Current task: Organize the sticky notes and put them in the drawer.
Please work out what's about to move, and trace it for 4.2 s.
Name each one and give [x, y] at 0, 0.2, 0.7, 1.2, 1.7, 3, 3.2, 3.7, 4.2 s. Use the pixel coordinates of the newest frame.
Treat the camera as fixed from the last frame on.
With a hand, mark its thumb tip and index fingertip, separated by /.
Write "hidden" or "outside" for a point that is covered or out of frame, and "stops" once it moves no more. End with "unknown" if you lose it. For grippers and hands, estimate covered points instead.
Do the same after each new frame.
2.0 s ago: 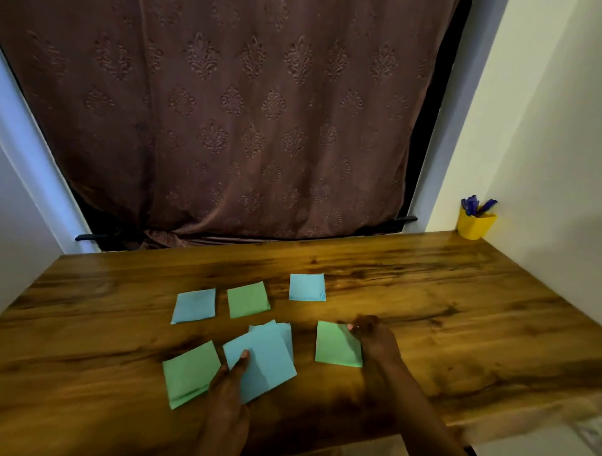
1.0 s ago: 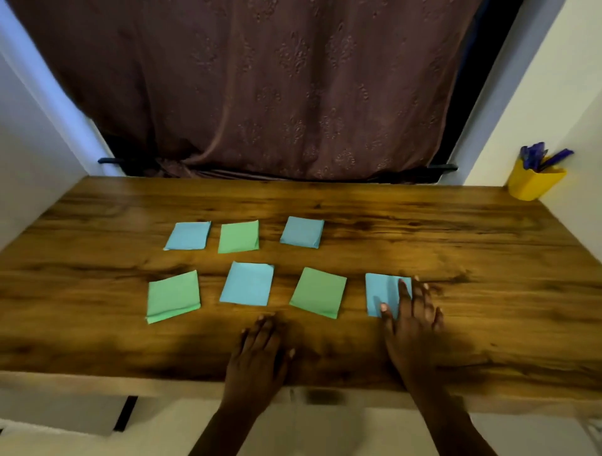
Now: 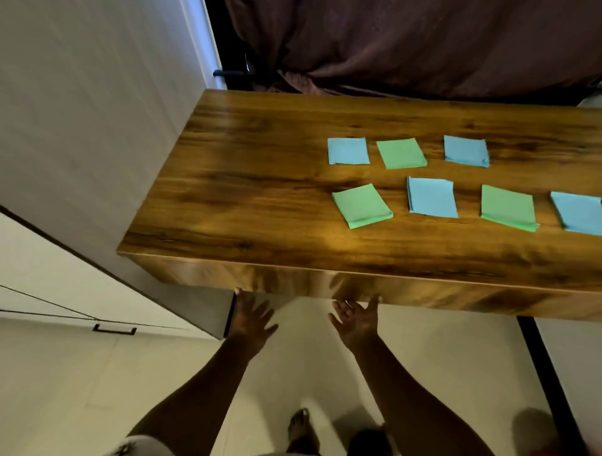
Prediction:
blue sticky note pad: [348, 151] [348, 151] [348, 151] [348, 151] [348, 151] [348, 151] [348, 151] [341, 153] [335, 160]
wooden desk drawer: [325, 285] [320, 284] [321, 291] [320, 271] [317, 291] [316, 311] stops
left hand: [240, 286]/[259, 291] [240, 277]/[268, 274] [281, 326]/[246, 297] [310, 349]/[288, 308] [308, 438]/[279, 377] [304, 214]/[293, 196] [303, 194]/[293, 174] stops
right hand: [376, 297]/[346, 297] [384, 300]/[347, 297] [344, 337]/[358, 320] [343, 356]/[355, 313] [339, 436]/[355, 387] [369, 214]/[370, 200] [363, 180]/[359, 167] [354, 164]/[357, 134] [344, 162]/[343, 150]

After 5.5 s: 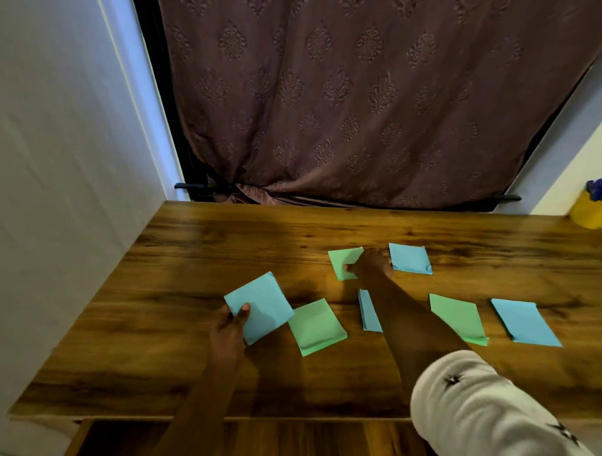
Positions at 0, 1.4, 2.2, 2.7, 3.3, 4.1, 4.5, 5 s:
blue sticky note pad: [260, 307] [337, 291] [363, 285] [361, 294] [246, 343] [219, 359] stops
green sticky note pad: [345, 262] [351, 258] hidden hidden hidden [219, 342] [221, 342] [220, 335]
blue sticky note pad: [410, 259] [410, 259] [408, 257] [406, 256] [282, 322] hidden hidden hidden
left hand: [249, 305]/[244, 299] [324, 285]/[316, 275] [356, 276]/[342, 276] [352, 286]/[343, 283] [233, 336]/[229, 330] [182, 369]/[191, 349] [187, 369]/[198, 353] [184, 367]/[195, 352]
right hand: [342, 267]/[368, 255] [374, 268]/[372, 258] unknown

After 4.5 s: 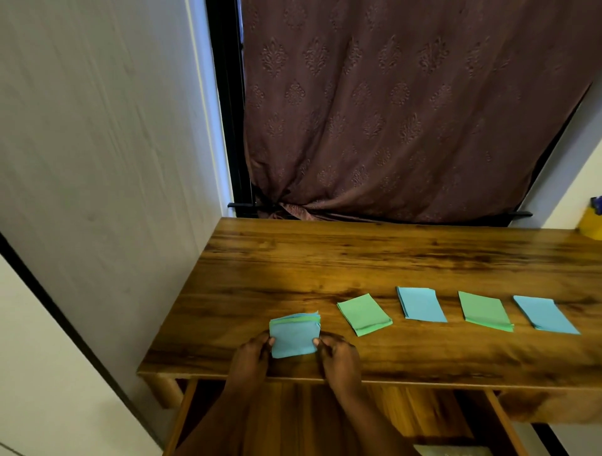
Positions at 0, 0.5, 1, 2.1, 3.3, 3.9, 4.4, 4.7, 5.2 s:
blue sticky note pad: [294, 338] [293, 336] [274, 365] [228, 397] stops
green sticky note pad: [364, 314] [364, 314] [364, 314] [364, 314] [359, 332] [355, 350] [373, 337] [381, 336] [394, 347]
blue sticky note pad: [421, 305] [421, 305] [421, 305] [421, 305] [421, 305] [421, 305] [417, 304] [416, 312] [424, 337]
left hand: [272, 339]/[276, 330] [268, 338]/[272, 330] [246, 363]/[254, 350] [199, 442]/[178, 403] [292, 367]/[286, 353] [340, 339]/[336, 328] [357, 328]/[354, 323] [365, 330]/[358, 324] [381, 344]/[371, 338]
right hand: [315, 339]/[315, 333] [316, 337]/[319, 326] [297, 370]/[298, 359] [246, 392]/[251, 391] [351, 337]/[380, 317] [374, 347]/[371, 346] [422, 307]/[420, 281] [417, 319]/[413, 288] [423, 341]/[422, 308]

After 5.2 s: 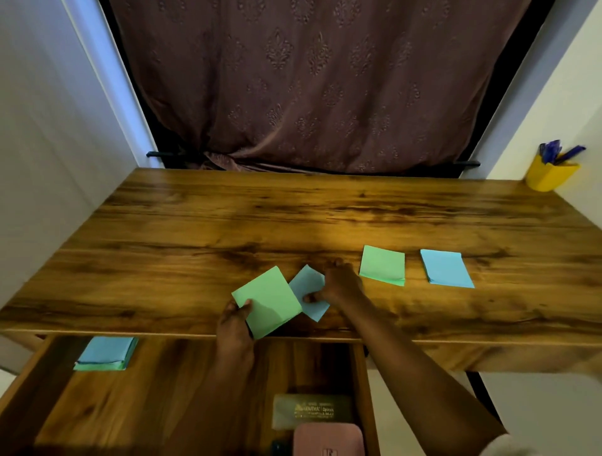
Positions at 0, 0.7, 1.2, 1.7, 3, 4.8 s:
green sticky note pad: [267, 302] [249, 305] [240, 309] [263, 313] hidden [146, 380]
blue sticky note pad: [310, 291] [303, 302] [313, 284] [289, 293] [300, 282] [164, 353]
left hand: [250, 299]/[247, 293] [233, 308]/[228, 301] [222, 312]/[218, 305] [253, 300]/[258, 292] [280, 281]/[275, 269] [8, 421]/outside
right hand: [303, 295]/[314, 263] [296, 311]/[324, 277] [318, 280]/[324, 275] [299, 279]/[307, 273] [326, 278]/[326, 269] [176, 369]/[174, 364]

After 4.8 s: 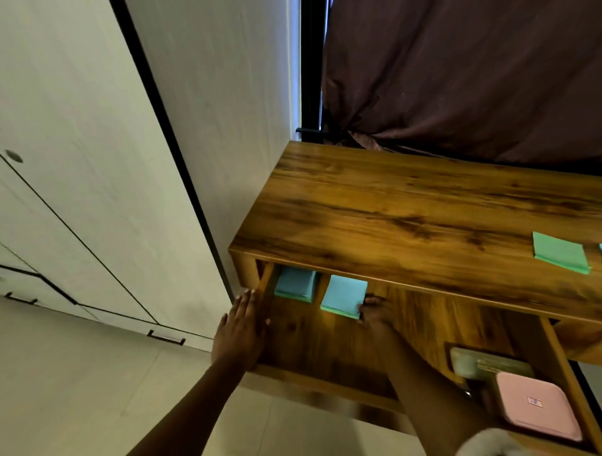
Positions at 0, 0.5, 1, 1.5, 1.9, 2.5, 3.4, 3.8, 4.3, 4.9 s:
green sticky note pad: [340, 312] [331, 303] [331, 302] hidden hidden hidden hidden hidden hidden hidden
blue sticky note pad: [344, 295] [333, 288] [333, 287] [336, 288] [336, 288] [331, 287] [328, 293] stops
green sticky note pad: [561, 252] [561, 252] [561, 252] [561, 252] [561, 252] [561, 252] [561, 252] [549, 250] [544, 256] [541, 261]
right hand: [356, 310]/[360, 304] [349, 296]/[349, 290] [349, 293]/[349, 289] [298, 296]/[295, 284] [301, 294]/[295, 287] [330, 304]/[331, 286] [471, 285]/[467, 277] [561, 254]/[567, 243] [560, 249]/[563, 237] outside

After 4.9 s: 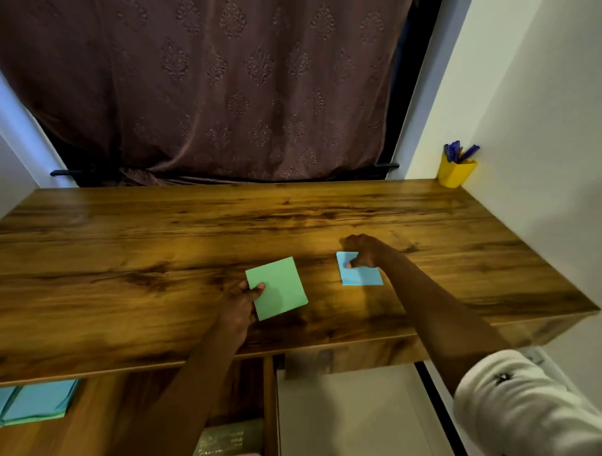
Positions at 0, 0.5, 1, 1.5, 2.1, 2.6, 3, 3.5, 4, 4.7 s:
blue sticky note pad: [359, 269] [355, 279] [306, 274] [288, 283] [280, 282] [231, 293] outside outside outside outside
wooden desk drawer: [132, 414] [132, 414] [132, 414] [132, 414] [132, 414] [132, 414] [132, 414] [132, 414] [132, 414] outside
left hand: [263, 285]/[261, 278] [265, 298]/[262, 290] [279, 278]/[283, 275] [274, 279]/[277, 275] [259, 286]/[258, 277] [209, 306]/[210, 289] outside outside outside outside
right hand: [346, 265]/[348, 246] [354, 270]/[363, 264] [317, 264]/[320, 254] [297, 273]/[309, 253] [303, 282]/[303, 276] [261, 296]/[260, 288] [52, 427]/[49, 423] outside outside outside

